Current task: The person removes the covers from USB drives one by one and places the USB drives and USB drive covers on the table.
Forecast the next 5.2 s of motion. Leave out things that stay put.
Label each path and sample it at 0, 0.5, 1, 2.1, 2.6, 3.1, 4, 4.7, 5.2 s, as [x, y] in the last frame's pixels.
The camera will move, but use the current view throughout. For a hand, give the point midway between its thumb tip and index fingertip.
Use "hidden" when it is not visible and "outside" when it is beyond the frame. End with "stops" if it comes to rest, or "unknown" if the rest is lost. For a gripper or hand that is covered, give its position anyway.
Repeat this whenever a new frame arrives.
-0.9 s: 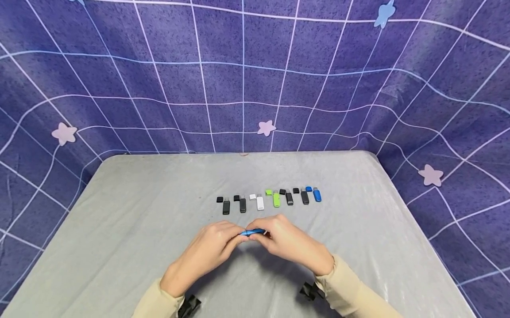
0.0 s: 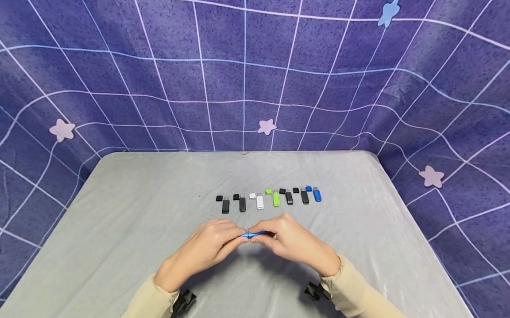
blue USB drive: [260, 233] [274, 222] [275, 215] [272, 216] [259, 205] [245, 197] [230, 193] [216, 192] [208, 197]
blue USB drive cap: [246, 235] [237, 228] [235, 229] [227, 230] [217, 221] [208, 213] [199, 199] stops
left hand: [242, 240] [234, 229] [234, 230] [226, 229] [214, 220] [205, 214] [196, 201] stops
right hand: [243, 238] [263, 225] [265, 219] [260, 217] [250, 208] [236, 199] [221, 195] [207, 196] [200, 203]

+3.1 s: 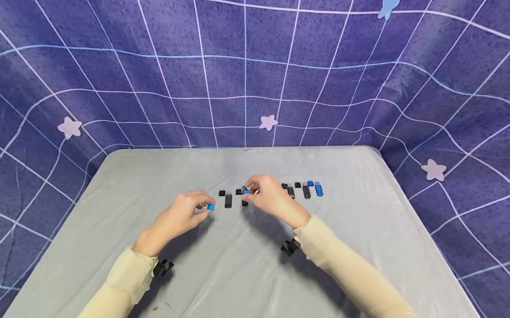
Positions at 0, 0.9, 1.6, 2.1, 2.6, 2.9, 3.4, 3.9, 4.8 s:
blue USB drive: [247, 191] [232, 187] [218, 187] [211, 191] hidden hidden hidden hidden hidden
blue USB drive cap: [210, 207] [202, 194] stops
left hand: [207, 208] [199, 195] stops
right hand: [238, 193] [223, 190] [210, 190] [203, 197] stops

